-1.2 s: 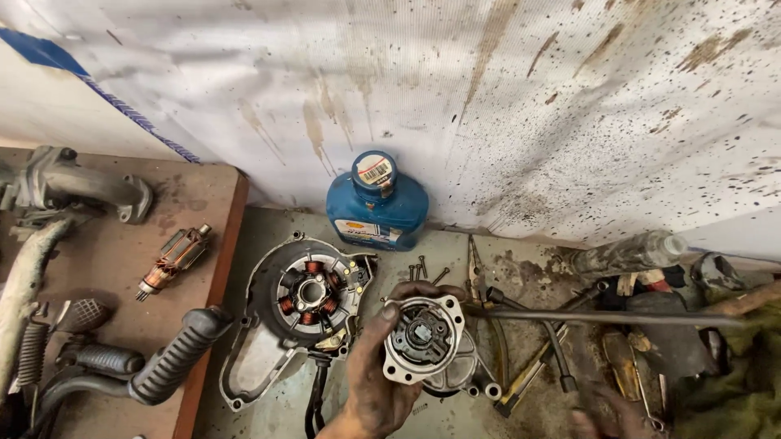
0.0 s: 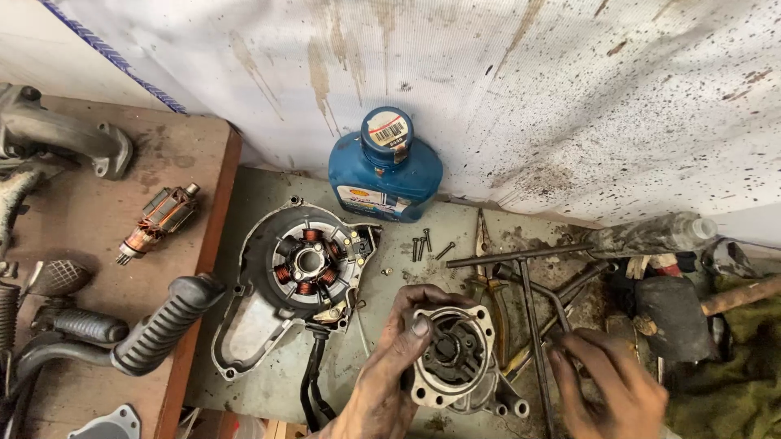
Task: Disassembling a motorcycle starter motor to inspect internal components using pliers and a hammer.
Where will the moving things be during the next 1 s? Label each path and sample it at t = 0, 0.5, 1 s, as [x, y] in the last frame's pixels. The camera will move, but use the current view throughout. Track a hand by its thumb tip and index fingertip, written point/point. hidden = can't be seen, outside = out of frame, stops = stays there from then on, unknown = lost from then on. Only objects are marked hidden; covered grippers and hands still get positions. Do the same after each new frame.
starter motor housing: [454, 357] [458, 392] [455, 393]
left hand: [422, 322]/[442, 299] [452, 356]/[461, 319] [457, 367]/[462, 310]
right hand: [558, 358]/[559, 341] [518, 424]/[483, 391] [522, 429]/[474, 383]

